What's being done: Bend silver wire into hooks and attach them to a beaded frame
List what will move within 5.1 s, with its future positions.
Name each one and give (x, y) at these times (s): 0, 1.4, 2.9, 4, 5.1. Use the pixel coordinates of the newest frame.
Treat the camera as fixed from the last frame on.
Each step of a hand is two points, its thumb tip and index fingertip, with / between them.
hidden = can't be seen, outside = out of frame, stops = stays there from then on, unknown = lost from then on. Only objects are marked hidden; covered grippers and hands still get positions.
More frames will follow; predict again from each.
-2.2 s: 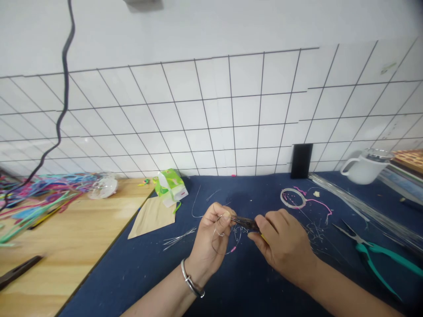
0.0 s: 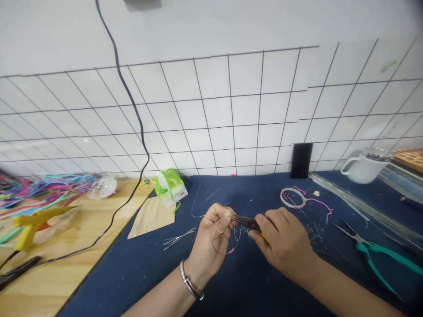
yellow-handled pliers: (254, 225) (254, 229) (242, 249) (247, 247) (244, 249)
beaded silver wire frame: (225, 235) (220, 230) (217, 247) stops
left hand: (231, 213)/(225, 219) (228, 220)/(221, 223) (232, 230)/(221, 238) (227, 236)/(223, 234) (227, 237)/(222, 234)
right hand: (254, 233)/(257, 220) (254, 236)/(254, 238) (245, 258)/(243, 266) (247, 256)/(247, 261) (248, 254)/(246, 267)

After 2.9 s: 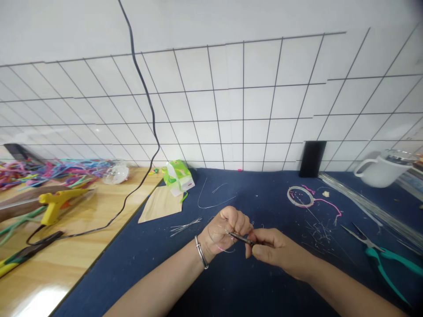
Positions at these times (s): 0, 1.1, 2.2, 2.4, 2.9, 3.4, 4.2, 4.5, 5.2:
yellow-handled pliers: (250, 242) (255, 240) (252, 242) (252, 242) (252, 241) (253, 243) (252, 244) (253, 242) (245, 258)
left hand: (240, 223)/(229, 229) (235, 228)/(230, 226) (235, 229)/(230, 226) (234, 230)/(229, 225) (234, 229)/(229, 225) (235, 231)/(229, 228) (235, 229)/(230, 227) (237, 229)/(234, 229) (235, 222)/(231, 219)
right hand: (253, 250)/(249, 259) (254, 249)/(254, 255) (255, 247)/(252, 259) (255, 246)/(251, 258) (256, 244)/(253, 260) (256, 246)/(253, 262) (255, 249)/(253, 263) (255, 250)/(253, 260) (249, 269)/(248, 258)

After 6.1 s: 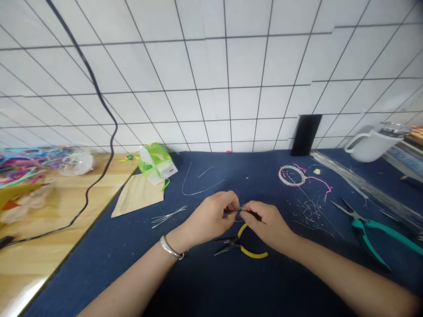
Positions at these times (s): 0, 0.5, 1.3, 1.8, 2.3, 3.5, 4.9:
beaded silver wire frame: (239, 213) (239, 223) (238, 222) (236, 217) (240, 211) (227, 247) (210, 225)
left hand: (232, 212)/(237, 212) (238, 209)/(238, 207) (239, 211)/(234, 209) (239, 206)/(236, 204) (235, 201)/(234, 200) (229, 235)/(229, 232) (203, 215)/(201, 214)
right hand: (243, 214)/(243, 220) (250, 202)/(244, 210) (250, 202)/(244, 205) (249, 204)/(246, 210) (251, 201)/(245, 209) (234, 233)/(235, 238) (246, 222)/(245, 223)

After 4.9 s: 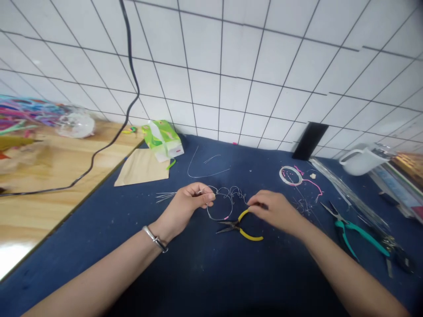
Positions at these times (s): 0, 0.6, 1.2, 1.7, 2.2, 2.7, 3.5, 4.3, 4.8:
beaded silver wire frame: (219, 205) (239, 200) (237, 211) (237, 212) (240, 219) (245, 230) (241, 223) (236, 216) (234, 222)
left hand: (214, 195)/(212, 195) (233, 191)/(230, 191) (234, 199)/(230, 200) (234, 199)/(231, 199) (237, 205)/(234, 205) (243, 217)/(241, 215) (243, 215)/(240, 212) (236, 203)/(236, 195) (236, 201)/(236, 203)
right hand: (252, 207)/(249, 208) (248, 207)/(247, 211) (248, 204)/(247, 208) (250, 203)/(246, 210) (250, 208)/(248, 212) (245, 211)/(245, 214) (248, 211)/(248, 215) (245, 212)/(243, 218) (242, 214)/(240, 221)

